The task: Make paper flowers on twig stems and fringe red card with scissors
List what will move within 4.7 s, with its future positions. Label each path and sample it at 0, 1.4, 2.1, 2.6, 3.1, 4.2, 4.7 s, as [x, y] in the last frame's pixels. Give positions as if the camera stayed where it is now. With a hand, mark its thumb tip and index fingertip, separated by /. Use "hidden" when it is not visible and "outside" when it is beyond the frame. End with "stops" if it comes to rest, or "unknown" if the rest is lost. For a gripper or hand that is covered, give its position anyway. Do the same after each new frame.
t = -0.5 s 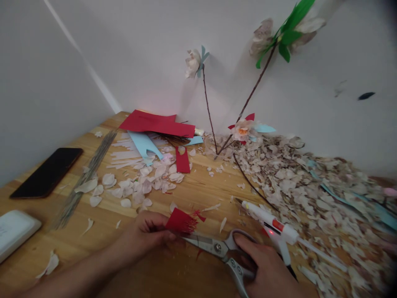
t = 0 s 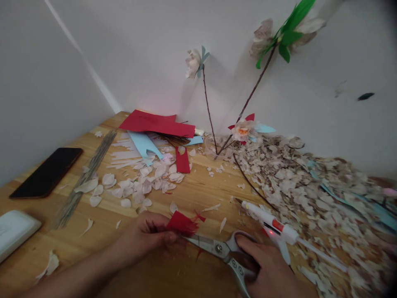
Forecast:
silver scissors: [219, 248] [217, 247] [219, 247] [228, 238] [226, 238] [217, 247] [218, 248]
left hand: [180, 237]/[185, 234] [182, 233]/[186, 231] [181, 237]/[186, 235] [176, 244]/[185, 239] [175, 244]/[185, 232] [181, 236]/[184, 229] [181, 239]/[185, 230]
right hand: [242, 275]/[237, 266] [236, 279]/[228, 259] [236, 286]/[237, 264] [243, 265]/[232, 237] [239, 266]/[233, 237] [242, 279]/[227, 248] [240, 282]/[228, 256]

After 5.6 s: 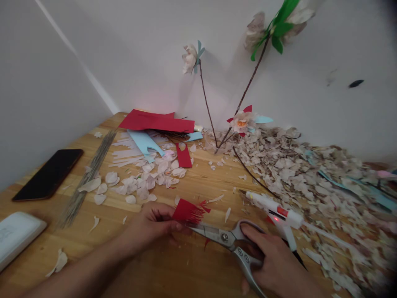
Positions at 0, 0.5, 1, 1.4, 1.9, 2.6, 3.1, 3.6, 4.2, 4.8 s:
silver scissors: [225, 238] [225, 236] [225, 237] [225, 237] [224, 236] [226, 236] [226, 233] [224, 235] [222, 237] [221, 230]
left hand: [187, 230]/[186, 229] [188, 226]/[191, 223] [187, 223]/[189, 224] [189, 222]/[190, 224] [188, 224]/[191, 218] [188, 226]/[190, 222] [185, 220]/[187, 219] [190, 226]/[194, 225] [189, 230]/[194, 229] [190, 224]/[188, 230]
right hand: [241, 274]/[243, 252] [247, 268]/[245, 250] [250, 273]/[238, 240] [252, 272]/[233, 235] [255, 271]/[243, 251] [247, 255]/[246, 251] [245, 257]/[247, 249] [252, 262]/[242, 249] [244, 267]/[241, 251] [246, 255]/[241, 248]

